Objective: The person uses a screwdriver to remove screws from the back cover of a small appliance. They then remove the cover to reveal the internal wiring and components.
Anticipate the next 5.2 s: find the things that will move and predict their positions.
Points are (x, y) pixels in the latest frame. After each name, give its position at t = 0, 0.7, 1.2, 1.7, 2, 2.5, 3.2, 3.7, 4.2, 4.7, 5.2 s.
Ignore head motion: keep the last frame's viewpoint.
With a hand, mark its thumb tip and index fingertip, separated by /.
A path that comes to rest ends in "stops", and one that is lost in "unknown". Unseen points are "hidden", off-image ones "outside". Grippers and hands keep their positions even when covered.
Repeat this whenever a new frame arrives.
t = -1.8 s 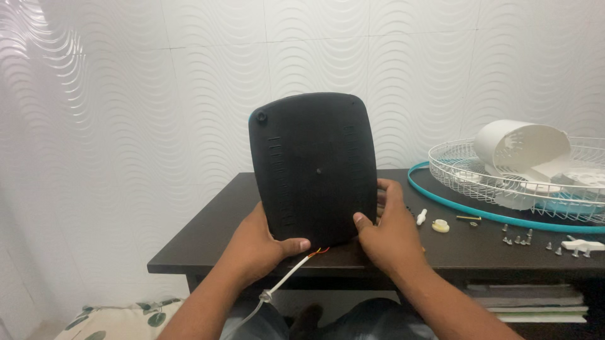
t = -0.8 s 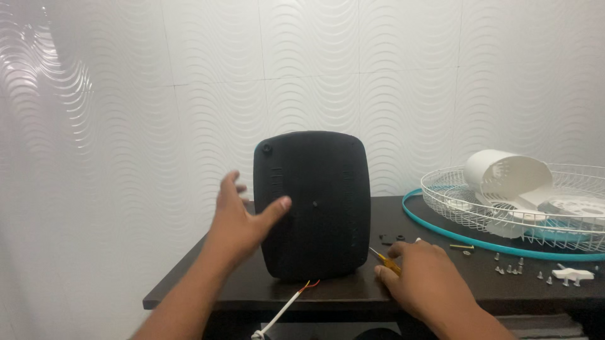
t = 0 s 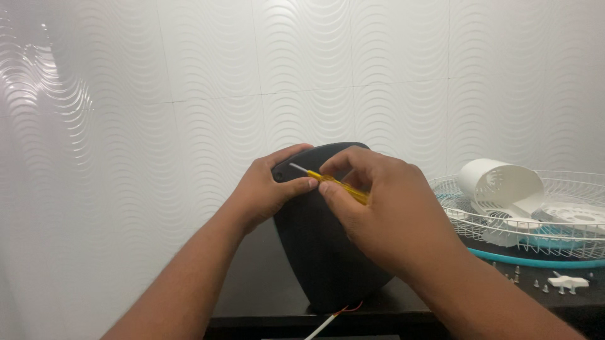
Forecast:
black plastic back cover: (326, 238) (333, 249) (333, 252) (333, 251) (338, 255) (340, 251) (342, 240) stops
teal fan base with wiring: (323, 232) (328, 240) (328, 240) (330, 241) (333, 242) (336, 242) (336, 235) stops
yellow-handled screwdriver: (331, 182) (320, 183) (319, 179) (317, 176) (317, 175) (316, 172) (314, 168) (317, 165) (316, 165) (313, 165) (310, 164)
left hand: (314, 185)/(310, 152) (319, 190)/(315, 158) (319, 189)/(318, 159) (323, 187)/(319, 159) (316, 191)/(319, 162) (310, 186)/(319, 185) (320, 188)/(321, 157) (319, 184)/(323, 161) (327, 183)/(320, 163) (315, 190)/(320, 161) (320, 179)/(319, 168)
right hand: (326, 188)/(330, 176) (304, 178)/(310, 177) (301, 184)/(309, 168) (307, 180)/(318, 196) (307, 191)/(310, 193) (290, 178)/(313, 183) (307, 171)/(326, 167) (305, 175)/(310, 166) (299, 176)/(313, 168) (291, 171)/(330, 186) (291, 175)/(309, 171)

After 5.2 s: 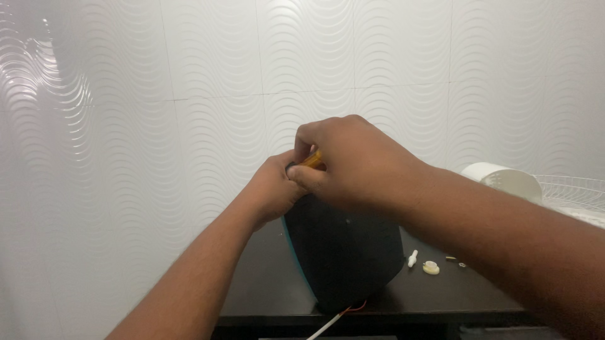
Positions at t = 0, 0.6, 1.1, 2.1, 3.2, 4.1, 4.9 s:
left hand: (321, 176)/(319, 165) (322, 184)/(322, 160) (322, 185)/(319, 174) (327, 179)/(313, 155) (324, 183)/(305, 147) (289, 181)/(291, 170) (282, 174)/(290, 171)
right hand: (293, 172)/(310, 169) (306, 161)/(327, 173) (303, 141)/(311, 154) (304, 179)/(305, 168) (304, 176)/(314, 164) (301, 174)/(301, 166) (302, 177)/(308, 168)

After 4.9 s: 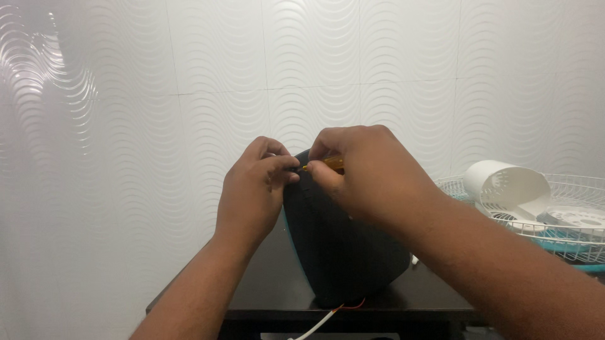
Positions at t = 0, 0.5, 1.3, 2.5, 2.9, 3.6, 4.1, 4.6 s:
black plastic back cover: (344, 234) (345, 233) (340, 233) (330, 225) (317, 222) (313, 226) stops
teal fan base with wiring: (340, 229) (341, 227) (338, 227) (329, 219) (318, 217) stops
yellow-handled screwdriver: (326, 165) (326, 165) (324, 166) (395, 250) (381, 245) (386, 268) (415, 287) (415, 287)
black rubber foot with screw: (296, 170) (296, 168) (295, 170) (272, 161) (258, 167) (282, 202) (358, 236) (395, 258)
left hand: (290, 169)/(298, 166) (284, 168)/(296, 163) (285, 167)/(294, 164) (276, 162)/(267, 158) (263, 171)/(258, 162) (286, 206)/(282, 194) (354, 228)/(359, 225) (390, 254)/(404, 256)
right hand: (310, 171)/(317, 163) (314, 172)/(315, 163) (312, 177)/(309, 162) (374, 249)/(384, 263) (372, 240)/(370, 254) (384, 267)/(393, 250) (394, 252)/(395, 230) (400, 262)/(392, 251)

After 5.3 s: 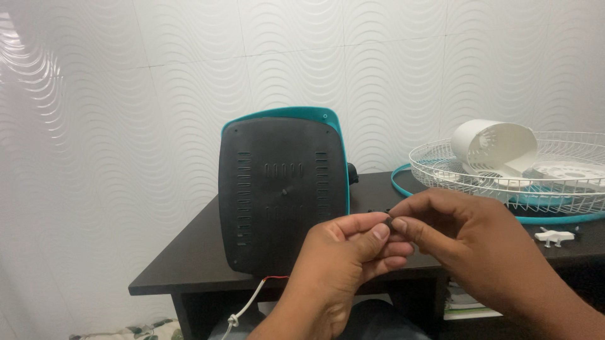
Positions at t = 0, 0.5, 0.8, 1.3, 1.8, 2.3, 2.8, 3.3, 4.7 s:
black plastic back cover: (283, 193) (283, 193) (283, 193) (283, 193) (283, 193) (280, 193) (281, 194) (278, 195) (538, 102)
black rubber foot with screw: (389, 224) (395, 221) (484, 208) hidden hidden hidden hidden hidden hidden
left hand: (384, 225)/(393, 223) (387, 220)/(396, 224) (378, 220)/(389, 230) (285, 198)/(289, 201) (216, 213)/(191, 206) (208, 184)/(234, 184) (221, 187)/(257, 194) (220, 189)/(253, 190) (256, 199)/(263, 200)
right hand: (400, 223)/(398, 223) (407, 219)/(408, 223) (506, 211)/(501, 214) (574, 220)/(576, 220) unknown

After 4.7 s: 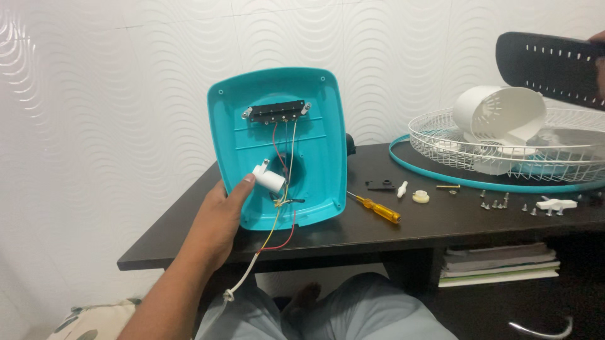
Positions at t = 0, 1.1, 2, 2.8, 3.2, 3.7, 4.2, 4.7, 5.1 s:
black plastic back cover: (556, 68) (542, 54) stops
teal fan base with wiring: (281, 147) (279, 148) (280, 147) (283, 152) (286, 120) (190, 84) (207, 85) (239, 66) (239, 82)
yellow-handled screwdriver: (376, 208) (376, 208) (376, 208) (376, 208) (376, 208) (376, 208) (376, 208) (376, 208) (348, 153)
left hand: (249, 176)/(257, 178) (249, 177)/(254, 178) (246, 183)/(254, 177) (251, 188)/(260, 183) (244, 162)/(252, 163) (180, 149)/(189, 143) (198, 149)/(210, 149) (226, 136)/(230, 112) (236, 129)/(231, 121)
right hand: (574, 93)/(579, 73) (567, 89)/(564, 75) (327, 175)/(348, 159) (333, 186)/(341, 172) (330, 176)/(344, 146) (278, 160)/(287, 118) (270, 178)/(292, 132) (330, 124)/(339, 109) (360, 160)/(365, 133)

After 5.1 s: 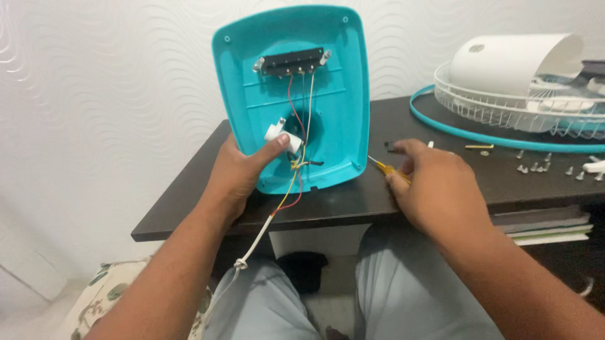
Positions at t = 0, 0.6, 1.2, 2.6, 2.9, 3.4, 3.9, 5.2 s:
teal fan base with wiring: (295, 99) (327, 146) (328, 153) (326, 157) stops
yellow-handled screwdriver: (389, 171) (335, 182) (331, 191) (327, 183) (320, 178) (338, 186) (339, 193) (321, 151)
left hand: (285, 139)/(276, 130) (321, 181)/(308, 176) (323, 187)/(310, 186) (318, 193)/(308, 188) (315, 184)/(308, 189) (310, 181)/(307, 190) stops
right hand: (393, 177)/(399, 151) (340, 190)/(340, 175) (339, 188)/(325, 195) (322, 186)/(329, 181) (326, 184)/(343, 177) (324, 187)/(340, 188) (323, 197)/(325, 184) (315, 181)/(313, 173)

